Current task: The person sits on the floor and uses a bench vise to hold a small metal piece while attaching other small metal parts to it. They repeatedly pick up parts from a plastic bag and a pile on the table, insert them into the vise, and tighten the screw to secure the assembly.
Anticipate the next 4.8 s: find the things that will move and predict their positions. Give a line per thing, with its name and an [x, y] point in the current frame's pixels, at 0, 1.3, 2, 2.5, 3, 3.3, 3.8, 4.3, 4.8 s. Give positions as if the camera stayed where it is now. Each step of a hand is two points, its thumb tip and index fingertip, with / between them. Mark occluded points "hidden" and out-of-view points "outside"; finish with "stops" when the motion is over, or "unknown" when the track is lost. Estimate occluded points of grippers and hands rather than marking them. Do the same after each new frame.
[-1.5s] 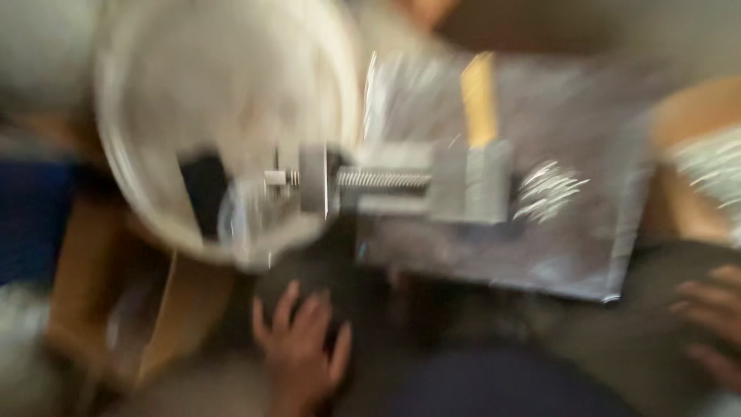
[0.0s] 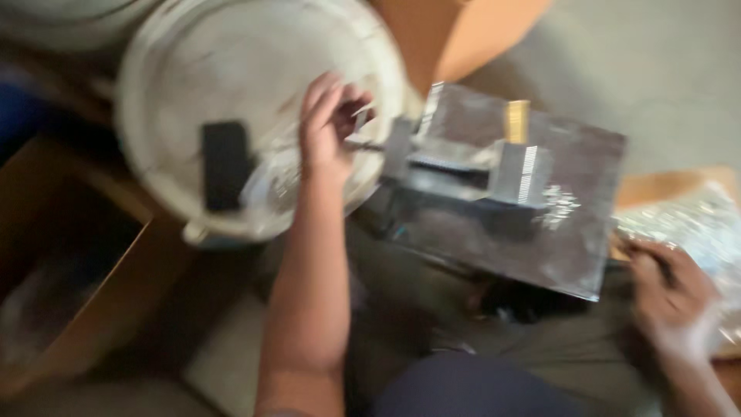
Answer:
vise screw with handle: [353, 144] [380, 147] [365, 122] [383, 123] [351, 113] [351, 113] [351, 113] [354, 111] [364, 94]
left hand: [331, 80]/[330, 66] [376, 88]/[368, 88] [352, 89]/[358, 114] [378, 140]/[354, 109] [360, 148]/[349, 144] [418, 182]/[420, 186] [319, 111]/[306, 103] [350, 122]/[338, 118] [476, 178]/[501, 188]
right hand: [635, 242]/[631, 234] [469, 188]/[490, 122] [473, 170]/[496, 96] [493, 181]/[518, 104] [496, 188]/[540, 77] [508, 200]/[549, 115] [520, 187]/[560, 112] [522, 186]/[567, 109] [517, 187]/[555, 102]

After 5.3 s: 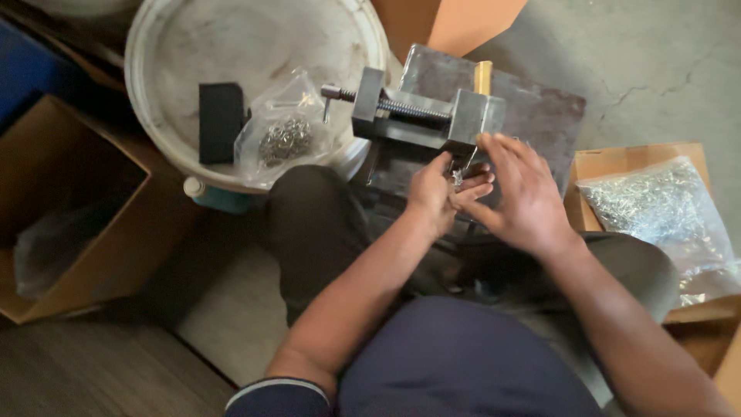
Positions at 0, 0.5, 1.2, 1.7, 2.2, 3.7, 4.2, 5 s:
handful of metal pins: [459, 176] [461, 185] [270, 143] hidden hidden hidden hidden hidden
small metal pin: hidden hidden hidden hidden hidden [473, 217] [476, 205] [468, 129]
left hand: [446, 153]/[474, 157] [460, 160]/[474, 169] [253, 125]/[268, 129] [220, 107]/[243, 117] [312, 132]/[317, 139] [474, 217]/[474, 208] [469, 195]/[475, 211] [427, 162]/[424, 172]
right hand: [461, 203]/[487, 135] [547, 212]/[548, 186] [531, 228]/[528, 213] [515, 223]/[504, 220] [519, 197]/[520, 182] [493, 223]/[490, 218] [491, 202]/[492, 193] [470, 130]/[472, 120]

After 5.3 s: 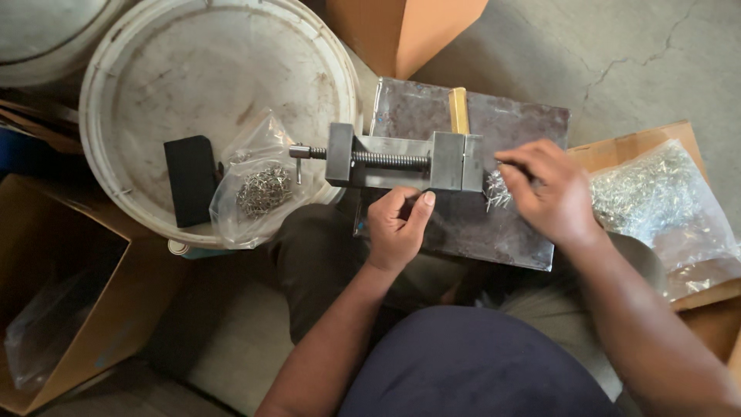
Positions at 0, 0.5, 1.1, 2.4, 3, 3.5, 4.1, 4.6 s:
vise screw with handle: [300, 153] [300, 153] [320, 154] [322, 154] [320, 152] [307, 152] stops
small metal pin: hidden hidden hidden hidden hidden hidden [497, 204] [478, 226]
left hand: [430, 192]/[424, 199] [288, 158]/[283, 155] [298, 152]/[297, 144] [318, 162]/[310, 146] [311, 164]/[306, 160] [295, 174]/[269, 162] [436, 230]/[432, 222] [491, 233]/[490, 230]
right hand: [505, 165]/[502, 154] [541, 217]/[544, 208] [539, 210]/[540, 201] [530, 212]/[531, 204] [531, 210]/[533, 203] [528, 206]/[528, 197] [512, 211]/[514, 207] [500, 226]/[494, 227]

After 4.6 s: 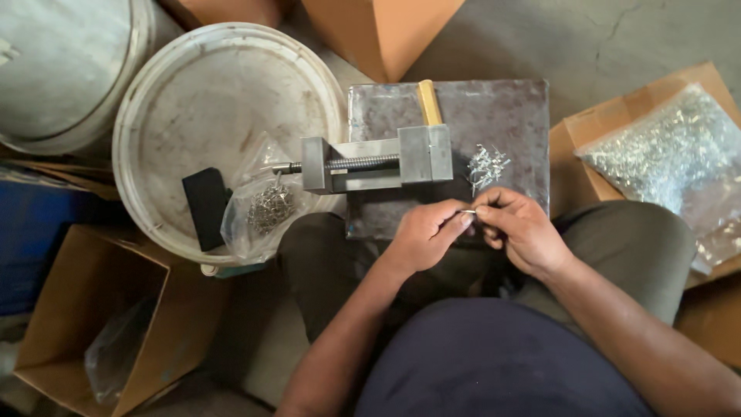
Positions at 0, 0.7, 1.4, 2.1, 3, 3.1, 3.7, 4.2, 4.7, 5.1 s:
small metal pin: [469, 212] [446, 143] [444, 134] [432, 131] hidden hidden hidden hidden hidden hidden
small metal pin: hidden hidden hidden [502, 167] [478, 204] [473, 204] [450, 137] [447, 136] [437, 136] hidden
left hand: [469, 218]/[472, 214] [451, 209]/[457, 208] [452, 207]/[458, 200] [447, 209]/[451, 203] [468, 212]/[464, 211] [465, 215]/[463, 213] [466, 212]/[464, 194] [466, 214]/[465, 197] stops
right hand: [482, 209]/[477, 211] [449, 138]/[452, 132] [445, 141]/[444, 131] [507, 173]/[510, 167] [482, 204]/[478, 203] [478, 206]/[477, 200] [449, 138]/[450, 131] [441, 139]/[442, 130] [534, 137]/[531, 129] [513, 155]/[515, 142]

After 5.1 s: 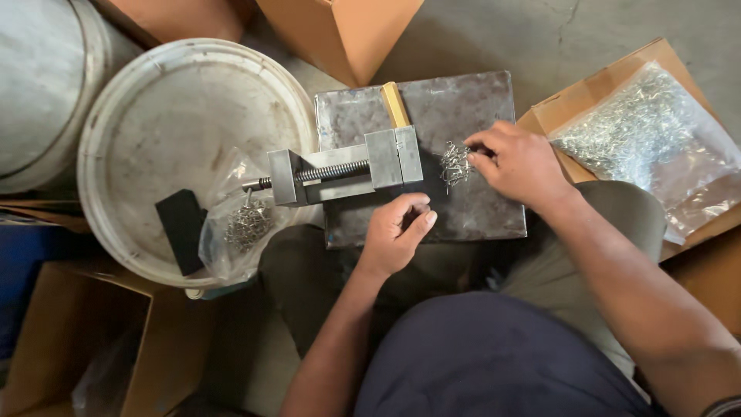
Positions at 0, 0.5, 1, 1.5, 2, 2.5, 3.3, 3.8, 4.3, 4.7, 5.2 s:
small metal pin: [467, 147] [462, 165] [448, 196] [441, 204] [408, 139] [395, 137] stops
left hand: [431, 217]/[427, 205] [441, 207]/[433, 189] [442, 205]/[442, 200] [438, 209]/[441, 217] [441, 208]/[441, 205] [440, 208]/[442, 201] [440, 208]/[442, 201] [442, 209]/[441, 201] [437, 207]/[436, 198] [434, 208]/[431, 200] [442, 211]/[438, 200]
right hand: [471, 157]/[471, 145] [472, 168]/[471, 167] [460, 189]/[455, 194] [452, 209]/[452, 201] [417, 133]/[422, 125] [401, 132]/[403, 126] [405, 133]/[402, 125] [408, 127]/[408, 121] [427, 128]/[422, 117] [484, 168]/[484, 153] [475, 164]/[476, 158]

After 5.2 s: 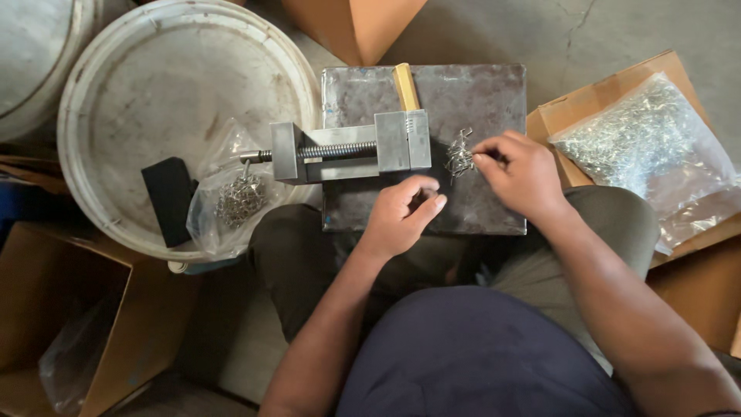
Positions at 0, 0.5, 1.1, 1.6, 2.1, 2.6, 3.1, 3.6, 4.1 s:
small metal pin: [470, 154] [446, 181] [421, 125] [414, 131] stops
right hand: [478, 157]/[480, 151] [457, 184]/[451, 183] [432, 122]/[431, 114] [417, 130]/[415, 120] [474, 128]/[473, 118] [478, 162]/[481, 146] [471, 167]/[479, 159] [473, 171]/[477, 163] [469, 171]/[471, 162]

